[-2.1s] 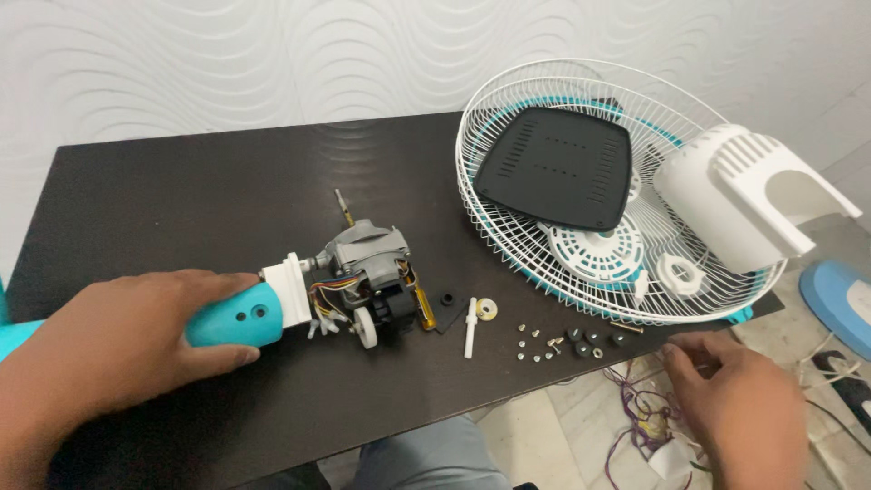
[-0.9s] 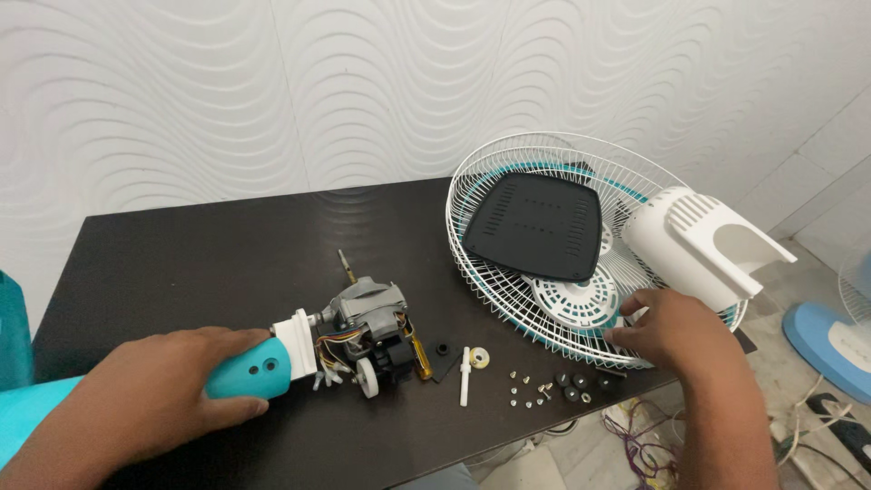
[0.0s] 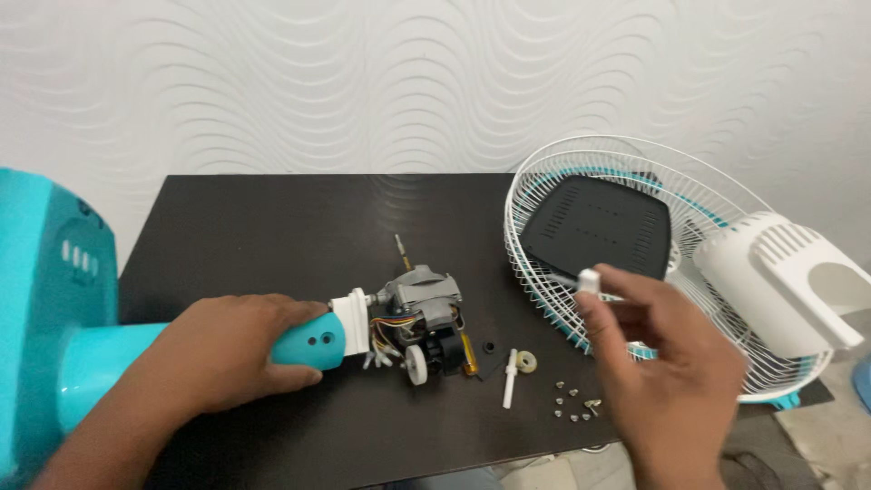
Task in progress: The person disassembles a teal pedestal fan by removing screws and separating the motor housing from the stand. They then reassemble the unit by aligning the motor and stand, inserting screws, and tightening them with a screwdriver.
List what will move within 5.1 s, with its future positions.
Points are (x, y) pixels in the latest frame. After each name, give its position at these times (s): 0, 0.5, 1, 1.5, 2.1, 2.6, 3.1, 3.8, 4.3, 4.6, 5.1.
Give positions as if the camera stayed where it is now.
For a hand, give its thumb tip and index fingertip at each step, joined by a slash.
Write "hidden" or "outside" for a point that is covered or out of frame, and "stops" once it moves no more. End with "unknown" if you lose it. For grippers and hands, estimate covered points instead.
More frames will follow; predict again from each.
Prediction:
teal fan stand with attached motor: (136, 357) (125, 354) (122, 356) (126, 353) stops
white wing knob screw: (588, 283) (352, 294) (312, 316) (315, 318) (312, 328) (317, 338) (304, 329) (311, 330) (314, 331) (312, 342) (310, 335)
left hand: (316, 378)/(324, 304) (306, 375)/(320, 299) (305, 377)/(323, 305) (303, 380)/(324, 311) (302, 381)/(326, 305) (312, 372)/(325, 313) (306, 382)/(320, 323) (305, 380)/(316, 318) (306, 378)/(321, 316) (305, 381)/(311, 320) (302, 382)/(312, 307)
right hand: (586, 300)/(606, 273) (367, 317)/(363, 290) (332, 322)/(335, 309) (335, 327)/(336, 312) (320, 351)/(316, 328) (304, 363)/(331, 327) (328, 349)/(296, 333) (335, 356)/(303, 337) (322, 346)/(314, 316) (326, 358)/(306, 310) (335, 332)/(320, 294)

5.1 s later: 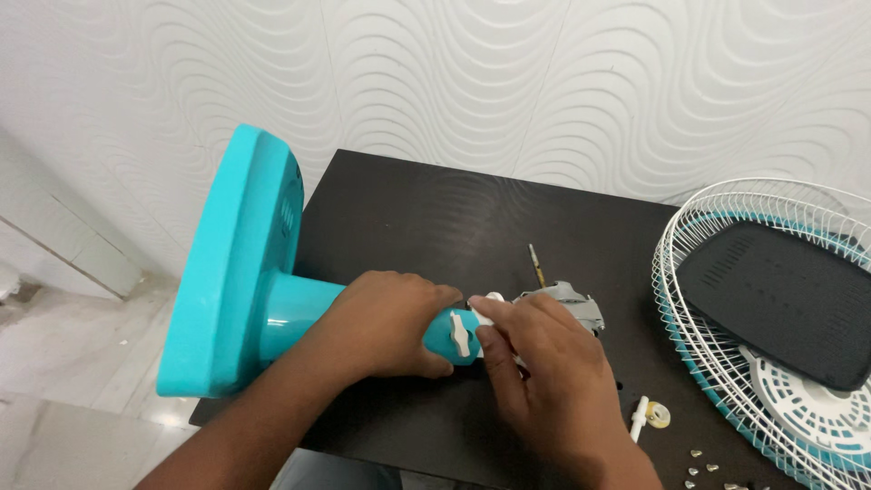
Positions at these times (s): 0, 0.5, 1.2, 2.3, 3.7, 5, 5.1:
teal fan stand with attached motor: (302, 309) (304, 310) (302, 312) (304, 312) (304, 315) (345, 309) (347, 301)
white wing knob screw: (460, 335) (462, 337) (456, 332) (446, 354) (465, 341) (456, 321) (452, 313)
left hand: (437, 375)/(452, 304) (440, 376)/(453, 303) (440, 376)/(454, 291) (434, 390)/(458, 283) (436, 377)/(456, 270) (414, 326)/(448, 329) (412, 315)/(450, 316)
right hand: (481, 337)/(474, 297) (476, 340)/(468, 303) (460, 345)/(471, 336) (451, 353)/(467, 304) (453, 358)/(469, 312) (457, 336)/(482, 337) (464, 322)/(484, 335)

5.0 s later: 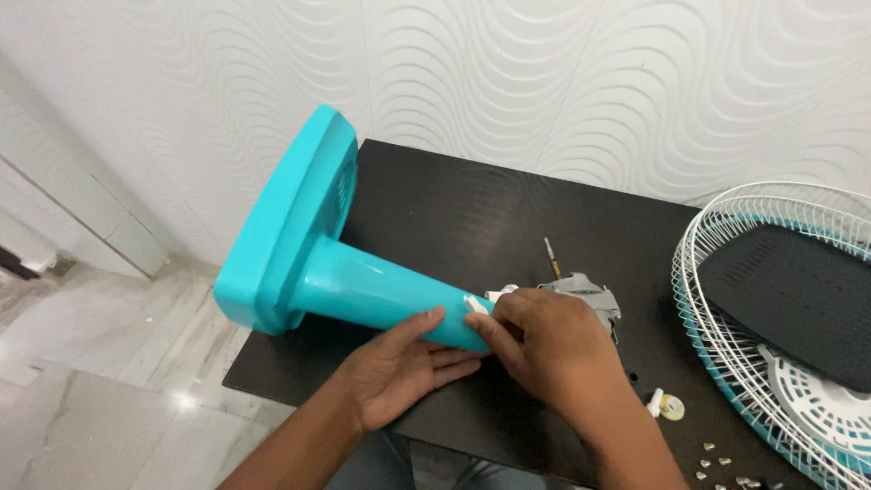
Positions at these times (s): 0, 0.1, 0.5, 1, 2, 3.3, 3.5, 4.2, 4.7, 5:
teal fan stand with attached motor: (370, 289) (373, 281) (368, 272) (365, 265) (372, 272) (370, 281) (369, 283) (370, 279) (362, 274) (358, 271)
white wing knob screw: (475, 305) (472, 297) (473, 305) (474, 312) (476, 325) (478, 311) (482, 325) (480, 341) (458, 320) (453, 316)
left hand: (436, 307)/(465, 314) (434, 296)/(468, 302) (428, 300)/(464, 293) (435, 298)/(460, 287) (421, 276)/(462, 290) (427, 303)/(452, 286) (429, 302)/(453, 281) (429, 304)/(461, 290) (422, 298)/(446, 282) (422, 294)/(447, 281)
right hand: (476, 319)/(499, 322) (483, 306)/(501, 320) (484, 312)/(465, 284) (450, 295)/(473, 282) (482, 351)/(462, 302) (468, 342)/(497, 288) (491, 359)/(476, 299) (479, 365)/(487, 316) (448, 342)/(496, 309) (437, 315)/(485, 315)

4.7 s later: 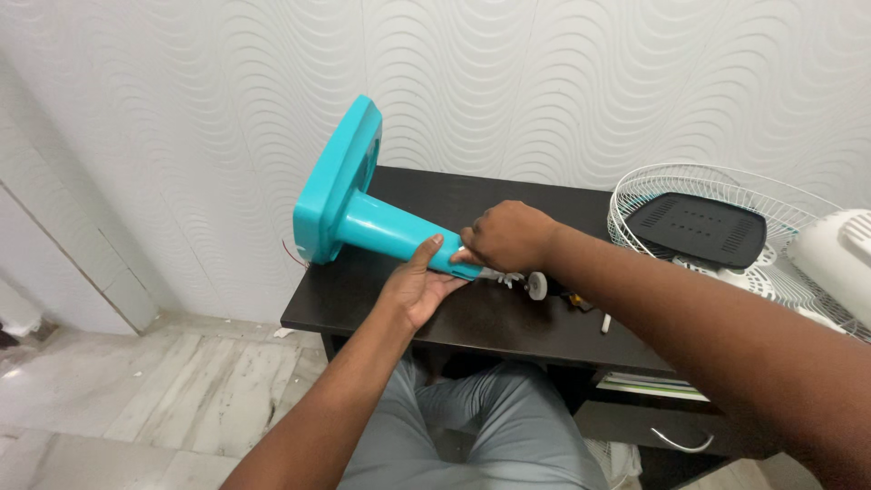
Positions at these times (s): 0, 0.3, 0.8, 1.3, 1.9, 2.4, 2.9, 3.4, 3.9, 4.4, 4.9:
teal fan stand with attached motor: (391, 231) (388, 230) (383, 234) (403, 243) stops
left hand: (436, 237)/(447, 240) (435, 237)/(449, 238) (403, 231)/(390, 217) (393, 231)/(383, 219) (398, 235)/(377, 218) (398, 231)/(383, 222) (398, 232)/(389, 218) (395, 235)/(379, 215) (399, 236)/(392, 224) (397, 239)/(389, 224) (396, 235)/(382, 221)
right hand: (457, 262)/(486, 244) (447, 249)/(479, 251) (444, 256)/(473, 258) (456, 254)/(484, 265) (464, 234)/(482, 265) (475, 276)/(469, 244) (476, 284)/(482, 251) (451, 267)/(482, 253) outside unknown

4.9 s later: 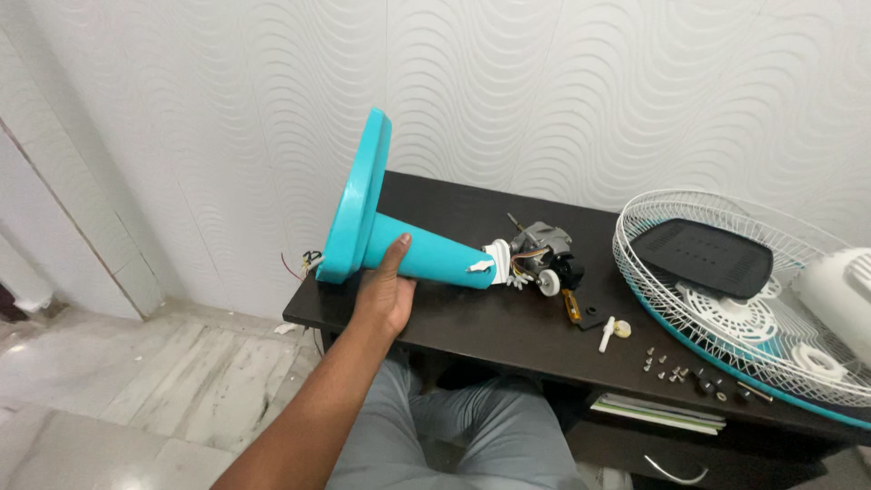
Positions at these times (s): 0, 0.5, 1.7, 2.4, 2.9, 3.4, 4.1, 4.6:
teal fan stand with attached motor: (419, 255) (419, 257) (422, 254) (419, 251) (399, 240) (396, 239) (387, 239) (389, 237)
white wing knob screw: (480, 265) (480, 265) (476, 271) (489, 250) stops
left hand: (408, 241)/(396, 227) (410, 245)/(399, 232) (414, 245)/(404, 227) (436, 292)/(428, 311) (466, 297)/(483, 250) (469, 290)/(474, 247) (460, 294)/(467, 255) (463, 295)/(462, 255)
right hand: (553, 464)/outside (494, 290)/(512, 266) (466, 277)/(499, 288) (471, 285)/(498, 298) (547, 268)/(575, 254) (536, 266)/(571, 251) (525, 275)/(565, 261) (522, 275)/(560, 260)

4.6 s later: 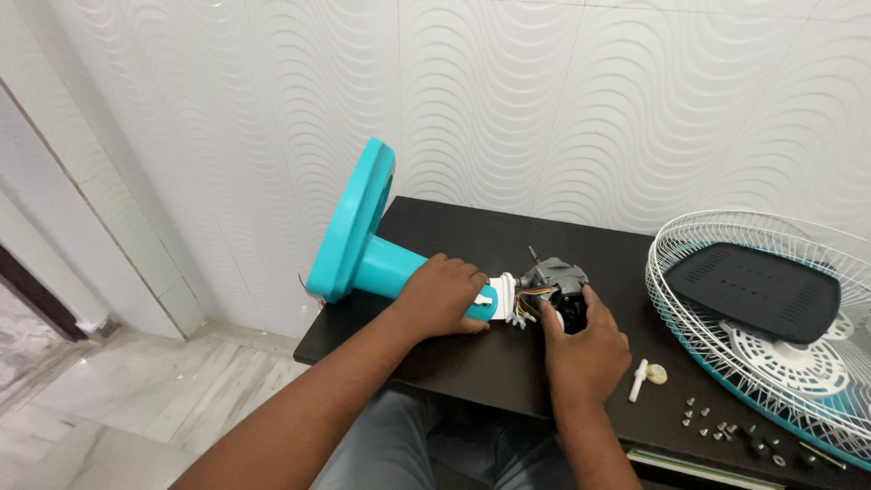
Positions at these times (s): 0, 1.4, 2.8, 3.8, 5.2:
teal fan stand with attached motor: (399, 269) (384, 274) (384, 281) (390, 287) (404, 293)
left hand: (479, 331)/(478, 287) (472, 325)/(470, 287) (489, 317)/(484, 267) (489, 356)/(494, 294) (321, 244)/(348, 255)
right hand: (544, 309)/(587, 291) (534, 315)/(573, 301) (545, 321)/(620, 291) (529, 330)/(596, 289) (530, 328)/(582, 297)

